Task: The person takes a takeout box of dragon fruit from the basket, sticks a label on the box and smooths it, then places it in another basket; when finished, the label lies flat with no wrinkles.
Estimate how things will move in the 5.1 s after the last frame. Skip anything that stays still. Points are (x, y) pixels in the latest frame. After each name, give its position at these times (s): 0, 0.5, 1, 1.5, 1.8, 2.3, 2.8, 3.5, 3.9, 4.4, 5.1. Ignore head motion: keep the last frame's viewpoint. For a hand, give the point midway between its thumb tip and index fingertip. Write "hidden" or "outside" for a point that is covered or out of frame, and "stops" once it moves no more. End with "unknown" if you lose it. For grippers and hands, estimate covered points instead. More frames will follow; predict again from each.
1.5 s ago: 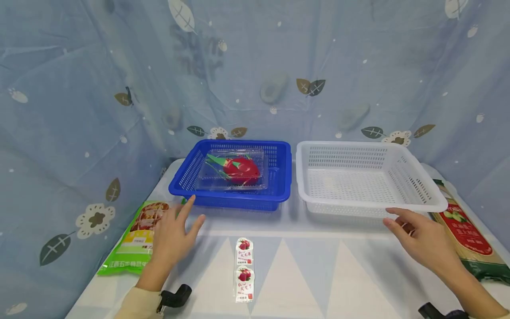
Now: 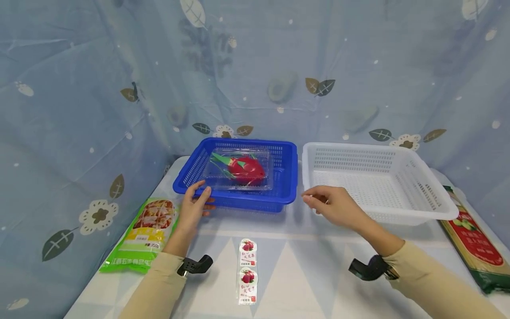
clear plastic box of dragon fruit: (238, 168) (238, 168) (238, 168) (238, 169) (238, 170) (238, 170) (238, 169) (256, 152) (287, 166) (352, 219) (362, 259)
right hand: (301, 199) (264, 160) (253, 156) (254, 160) (253, 162) (251, 161) (253, 157) (278, 139) (315, 152) (387, 207) (393, 245)

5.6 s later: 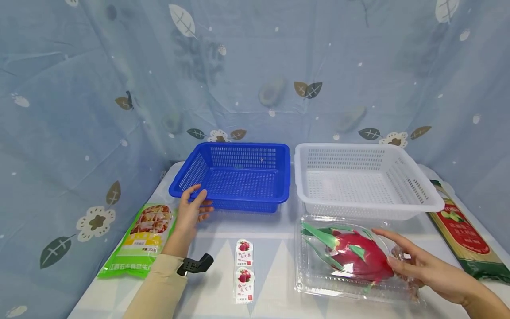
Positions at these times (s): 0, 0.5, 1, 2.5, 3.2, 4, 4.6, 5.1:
dragon fruit label sticker: (244, 253) (244, 253) (244, 253) (245, 256) (251, 242) (287, 258) (270, 295) (263, 294)
label backing strip with spare sticker: (244, 271) (244, 271) (244, 271) (240, 274) (249, 261) (286, 282) (265, 316) (259, 316)
left hand: (199, 188) (199, 188) (222, 228) (239, 249) (243, 237) (279, 253) (266, 280) (260, 277)
right hand: (381, 244) (381, 241) (388, 241) (388, 242) (384, 233) (303, 251) (277, 287) (262, 283)

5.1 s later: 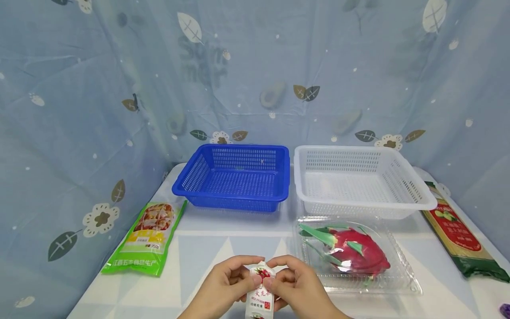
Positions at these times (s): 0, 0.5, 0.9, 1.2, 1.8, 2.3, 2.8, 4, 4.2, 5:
dragon fruit label sticker: (262, 287) (258, 283) (255, 279) (254, 279) (254, 277) (252, 269) (253, 267) (261, 272) (263, 271) (266, 269)
label backing strip with spare sticker: (259, 308) (258, 303) (254, 300) (251, 301) (254, 298) (251, 282) (249, 268) (237, 257) (235, 255) (235, 252)
left hand: (260, 270) (255, 265) (253, 262) (253, 264) (252, 266) (241, 252) (238, 249) (232, 236) (230, 236) (229, 233)
right hand: (262, 275) (257, 269) (255, 274) (257, 278) (256, 265) (255, 265) (256, 264) (263, 263) (264, 261) (269, 255)

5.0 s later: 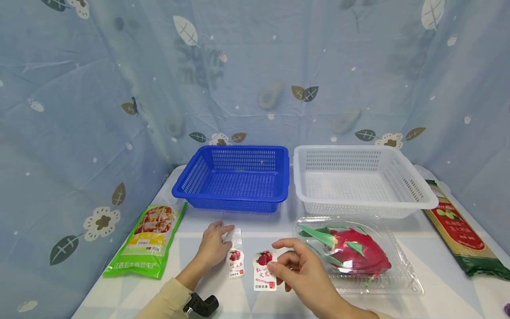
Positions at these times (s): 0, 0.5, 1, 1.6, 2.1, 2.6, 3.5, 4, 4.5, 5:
clear plastic box of dragon fruit: (355, 253) (355, 253) (355, 253) (355, 253) (351, 255) (338, 253) stops
dragon fruit label sticker: (265, 270) (273, 263) (295, 250) (301, 247) (325, 250) (372, 228) (368, 228) (355, 240) stops
left hand: (229, 235) (266, 234) (289, 249) (301, 241) (305, 235) (294, 234) stops
right hand: (268, 257) (277, 248) (300, 237) (308, 236) (327, 240) (373, 219) (368, 224) (354, 234) stops

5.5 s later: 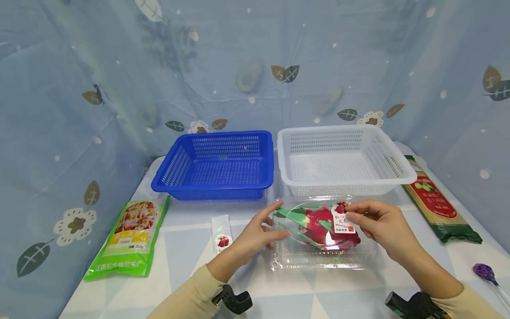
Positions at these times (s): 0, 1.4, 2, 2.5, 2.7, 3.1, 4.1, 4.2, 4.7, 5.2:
left hand: (284, 218) (284, 217) (330, 226) (332, 224) (332, 223) (332, 218) (332, 220) (333, 221) (328, 239) (327, 237)
right hand: (346, 212) (337, 222) (338, 222) (337, 221) (337, 221) (337, 220) (343, 233) (342, 230) (338, 222) (340, 221)

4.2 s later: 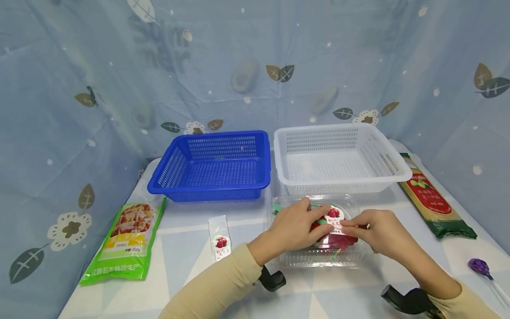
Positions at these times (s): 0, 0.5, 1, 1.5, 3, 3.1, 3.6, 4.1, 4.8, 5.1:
left hand: (330, 220) (325, 237) (324, 236) (301, 219) (276, 214) (275, 214) (276, 214) (278, 214) (285, 219) (284, 220)
right hand: (339, 229) (335, 221) (337, 220) (352, 205) (372, 174) stops

